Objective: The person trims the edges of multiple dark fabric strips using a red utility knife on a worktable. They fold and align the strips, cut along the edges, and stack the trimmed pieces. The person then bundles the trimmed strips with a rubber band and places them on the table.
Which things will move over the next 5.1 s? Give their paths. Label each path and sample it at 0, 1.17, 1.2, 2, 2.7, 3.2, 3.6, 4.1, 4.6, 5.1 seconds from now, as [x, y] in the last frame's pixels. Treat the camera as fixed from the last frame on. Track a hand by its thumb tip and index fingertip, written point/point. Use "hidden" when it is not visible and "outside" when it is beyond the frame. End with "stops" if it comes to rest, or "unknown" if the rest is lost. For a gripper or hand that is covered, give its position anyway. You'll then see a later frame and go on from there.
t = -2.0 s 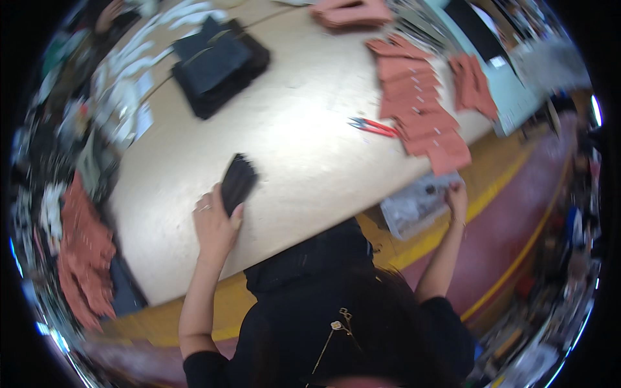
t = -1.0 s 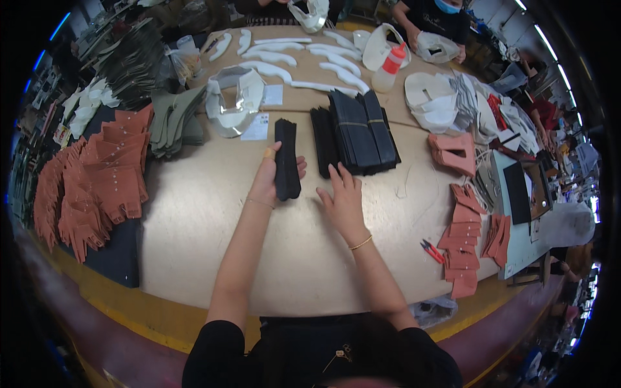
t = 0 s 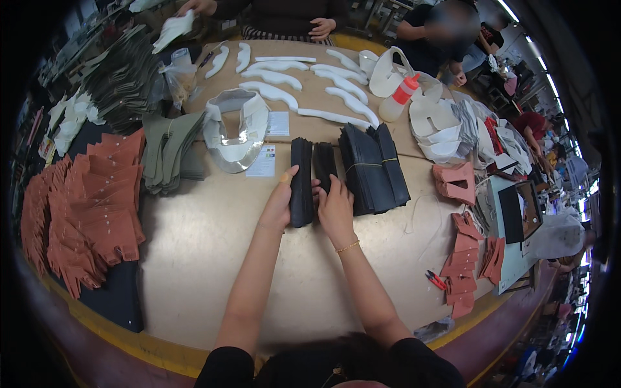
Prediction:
stack of black fabric strips: [302, 181] [267, 174] [267, 174] [301, 217] [305, 258] [313, 290] [352, 293] [325, 282] [259, 249] [254, 243]
smaller stack of black fabric strips: [325, 167] [324, 184] [327, 184] [319, 212] hidden hidden hidden hidden hidden hidden
thin white string: [434, 243] [434, 243] [434, 243] [434, 243] [434, 243] [424, 240] [379, 273] [366, 270] [470, 196] hidden
left hand: [295, 166]/[313, 178] [258, 156]/[272, 168] [258, 156]/[273, 167] [302, 201]/[302, 205] [314, 263]/[311, 249] [315, 297]/[317, 280] [357, 309]/[358, 275] [336, 300]/[331, 262] [263, 259]/[267, 234] [259, 249]/[269, 235]
right hand: [322, 191]/[333, 176] [326, 211]/[330, 190] [328, 213]/[332, 191] [324, 224]/[326, 202] [364, 256]/[360, 241] [432, 216]/[435, 220] [387, 269]/[389, 269] [402, 268]/[400, 264] [454, 166]/[465, 153] [236, 104]/[236, 101]

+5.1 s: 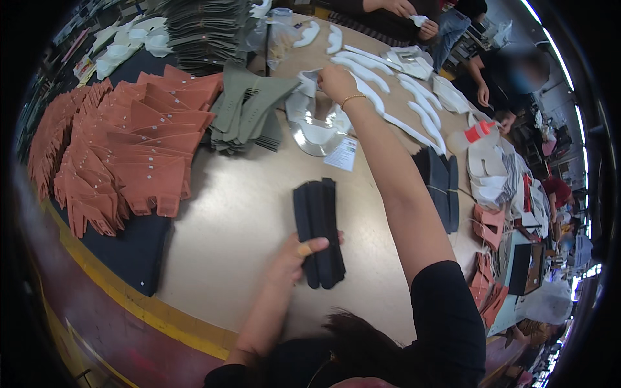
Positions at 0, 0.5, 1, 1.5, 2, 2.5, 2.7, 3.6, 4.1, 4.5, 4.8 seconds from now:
stack of black fabric strips: [319, 233] [333, 238] [326, 233] [319, 235] [308, 231] stops
left hand: [329, 241]/[333, 228] [345, 252]/[346, 233] [337, 242]/[336, 226] [327, 241]/[328, 224] [315, 234]/[313, 217] stops
right hand: [323, 85]/[323, 82] [323, 93]/[320, 88] [384, 135]/[387, 131] unknown

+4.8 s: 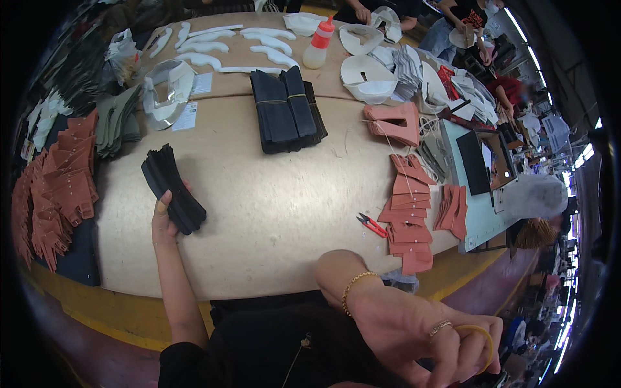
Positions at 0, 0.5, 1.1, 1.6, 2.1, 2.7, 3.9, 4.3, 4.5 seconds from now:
stack of black fabric strips: [174, 190] [173, 190] [173, 189] [172, 190] [172, 190] [173, 190] [266, 245] [264, 242] [239, 220]
yellow rubber band: [475, 344] [480, 343] [366, 168] [356, 177] [350, 182] [304, 187] [305, 233] [254, 282] [239, 220]
left hand: [170, 191]/[179, 180] [169, 191]/[178, 179] [170, 189]/[179, 179] [169, 190]/[178, 180] [169, 190]/[178, 180] [169, 190]/[179, 179] [261, 267]/[278, 245] [264, 252]/[275, 240] [237, 224]/[252, 212]
right hand: [435, 383]/[474, 376] [446, 381]/[484, 370] [443, 203]/[426, 142] [431, 199]/[408, 141] [412, 211]/[397, 141] [295, 212]/[316, 163] [304, 226]/[282, 179] [307, 320]/[261, 295] [394, 262]/[375, 251]

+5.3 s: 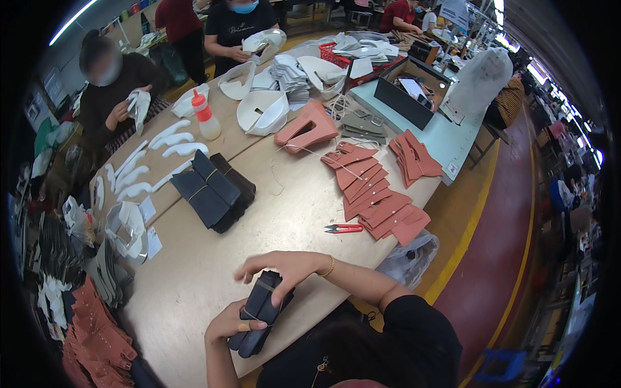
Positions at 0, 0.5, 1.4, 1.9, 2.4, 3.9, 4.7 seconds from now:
stack of black fabric strips: [259, 313] [241, 294] [259, 264] [260, 170] [227, 175] stops
yellow rubber band: [254, 316] [238, 291] [260, 261] [259, 164] [220, 170] stops
left hand: [266, 323]/[265, 309] [210, 285]/[245, 285] [242, 261]/[253, 250] [205, 255]/[213, 249] [196, 195]/[193, 192] [283, 373]/[286, 377] [280, 364]/[274, 358]
right hand: [277, 307]/[243, 277] [256, 289]/[251, 280] [260, 268]/[260, 252] [264, 168]/[263, 161] [226, 161]/[238, 161] [344, 308]/[339, 308] [322, 314]/[329, 308]

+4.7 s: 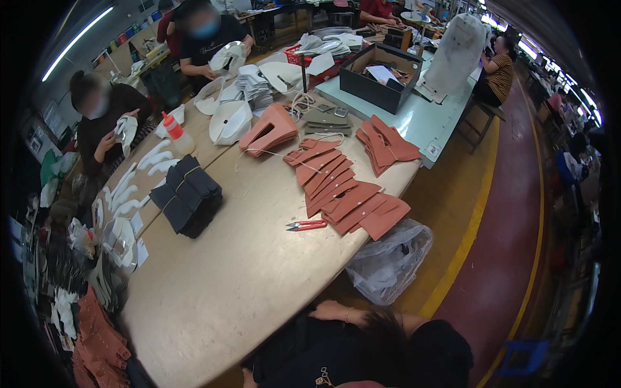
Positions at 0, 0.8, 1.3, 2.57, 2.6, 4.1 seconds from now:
left hand: [263, 368]/[259, 362] [270, 209]/[260, 192] [286, 208]/[274, 193] [283, 212]/[273, 197] [284, 212]/[273, 197] [290, 200]/[282, 189]
right hand: [305, 317]/[317, 311] [368, 134]/[361, 126] [400, 86]/[402, 85] [414, 86]/[417, 91] [415, 85]/[418, 89] [363, 321]/[365, 322]

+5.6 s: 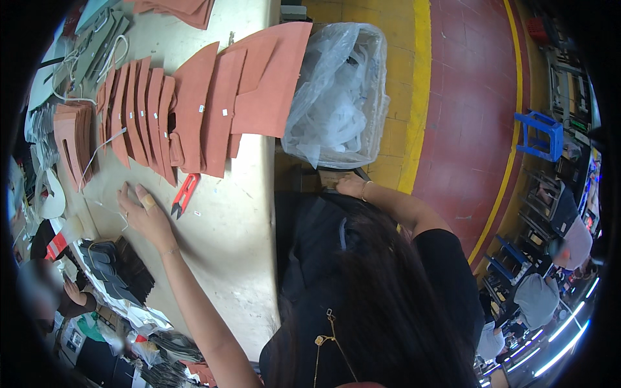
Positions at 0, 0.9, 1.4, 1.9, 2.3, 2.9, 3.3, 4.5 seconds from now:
white paper sheet: hidden hidden hidden hidden hidden [320, 179] [318, 180] [167, 283]
right hand: [341, 191]/[343, 190] [317, 190]/[317, 189] [346, 199]/[336, 193] [343, 191]/[328, 187] [347, 187]/[334, 182] [336, 189]/[336, 187] [335, 189]/[333, 183] [178, 275]/[160, 263]

